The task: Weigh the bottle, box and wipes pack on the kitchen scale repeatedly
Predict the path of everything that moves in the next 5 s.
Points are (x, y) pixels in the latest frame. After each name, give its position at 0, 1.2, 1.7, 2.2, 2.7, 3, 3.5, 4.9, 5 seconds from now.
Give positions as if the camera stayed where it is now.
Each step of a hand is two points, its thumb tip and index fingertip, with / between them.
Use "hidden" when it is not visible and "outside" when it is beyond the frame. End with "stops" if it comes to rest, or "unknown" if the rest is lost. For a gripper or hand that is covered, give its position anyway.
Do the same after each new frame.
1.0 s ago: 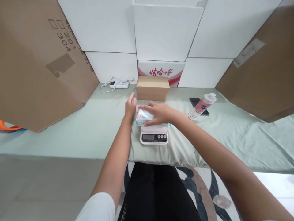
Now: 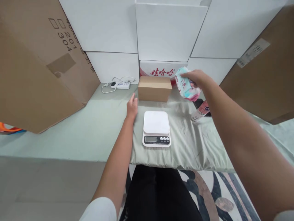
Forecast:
pink and white bottle: (203, 109) (195, 105) (186, 102) (164, 104) (161, 109) (160, 108) (207, 100) (203, 103) (203, 103)

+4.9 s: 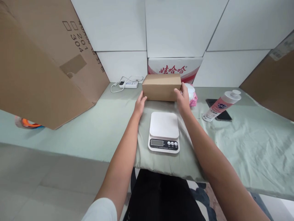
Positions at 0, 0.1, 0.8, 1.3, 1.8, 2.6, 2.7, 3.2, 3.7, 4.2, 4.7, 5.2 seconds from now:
teal and pink wipes pack: (191, 95) (191, 95) (191, 95) (191, 95) (191, 95) (191, 95) (191, 95) (188, 93) (191, 91) (180, 109) (166, 121) (166, 123)
small brown cardboard box: (162, 87) (162, 85) (172, 114) (172, 116) (169, 111) (155, 90) stops
left hand: (147, 94)/(145, 88) (145, 93)/(143, 86) (145, 137)/(141, 122) (143, 137)/(139, 122) (142, 132)/(137, 117) (142, 100)/(136, 91) (140, 99)/(132, 92) (136, 99)/(128, 92) (136, 98)/(129, 92) (140, 110)/(148, 98) (155, 132)/(150, 107) (138, 114)/(141, 101)
right hand: (175, 88)/(178, 79) (175, 89)/(182, 77) (187, 130)/(199, 115) (187, 132)/(202, 114) (188, 126)/(199, 107) (167, 91)/(169, 84) (171, 89)/(174, 82) (177, 99)/(193, 89) (194, 86)/(190, 85) (188, 112)/(179, 100) (174, 131)/(168, 111) (167, 131)/(166, 108)

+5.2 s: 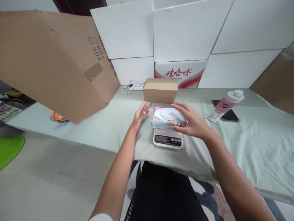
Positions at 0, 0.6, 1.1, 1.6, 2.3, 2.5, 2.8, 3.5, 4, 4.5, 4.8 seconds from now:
teal and pink wipes pack: (169, 118) (171, 119) (182, 105) (188, 96) stops
pink and white bottle: (225, 106) (225, 106) (225, 106) (225, 106) (221, 102) (220, 101) (174, 107) (171, 108) (226, 108) (225, 107) (222, 106)
left hand: (144, 111)/(147, 101) (144, 107)/(146, 100) (142, 105)/(146, 100) (142, 105)/(148, 101) (144, 105)/(148, 102) (145, 106)/(149, 103) (145, 106)/(149, 103) (146, 106)/(150, 103) (147, 106)/(150, 103) (145, 105)/(148, 103) (144, 105)/(148, 103)
right hand: (170, 126)/(169, 106) (161, 121)/(158, 105) unknown

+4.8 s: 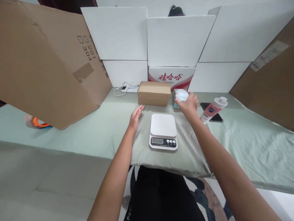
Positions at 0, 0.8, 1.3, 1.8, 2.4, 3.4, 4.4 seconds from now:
teal and pink wipes pack: (182, 99) (187, 94) (164, 117) (163, 120) (163, 121) (184, 100) (188, 103)
left hand: (140, 108)/(143, 105) (141, 108)/(144, 105) (148, 111)/(149, 107) (146, 110)/(149, 107) (144, 109)/(153, 109) (141, 107)/(150, 108) (133, 91)/(138, 91)
right hand: (177, 102)/(188, 94) (190, 98)/(188, 89) (172, 123)/(162, 106) (171, 127)/(158, 111) (162, 128)/(153, 112) (181, 98)/(188, 90) (167, 90)/(166, 86)

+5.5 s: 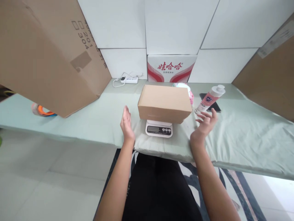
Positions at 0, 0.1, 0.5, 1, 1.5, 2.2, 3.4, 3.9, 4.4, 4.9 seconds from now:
pink and white bottle: (209, 99) (209, 99) (209, 99) (209, 99) (209, 99) (211, 99) (163, 99) (163, 100) (163, 99) (214, 86)
small brown cardboard box: (165, 104) (165, 104) (165, 104) (154, 78) (151, 84) stops
left hand: (125, 115)/(127, 105) (123, 115)/(127, 106) (131, 116)/(136, 107) (131, 86)/(134, 82) (132, 88)/(133, 85) (129, 89)/(128, 84) stops
right hand: (203, 117)/(207, 107) (208, 117)/(205, 110) (190, 118)/(193, 105) (173, 85)/(176, 76) (166, 80)/(166, 78) (200, 108)/(210, 100) (161, 107)/(164, 99) (181, 98)/(176, 103) (156, 109)/(161, 104) (199, 94)/(208, 93)

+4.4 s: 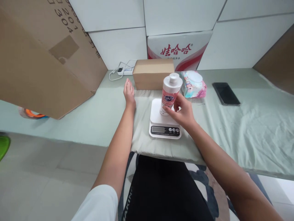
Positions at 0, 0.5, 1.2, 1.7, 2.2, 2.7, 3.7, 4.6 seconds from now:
pink and white bottle: (170, 94) (241, 72) (226, 81) stops
small brown cardboard box: (153, 74) (153, 74) (153, 74) (153, 74) (155, 74) (168, 87) (169, 97) (167, 87)
left hand: (126, 81)/(126, 77) (126, 81)/(126, 77) (126, 81)/(127, 78) (129, 80)/(131, 78) (133, 78)/(136, 76) (133, 105)/(135, 96) (127, 115)/(131, 104) (128, 108)/(133, 96)
right hand: (162, 107)/(168, 100) (217, 84)/(230, 82) (210, 91)/(221, 86) (200, 76)/(202, 69) unknown

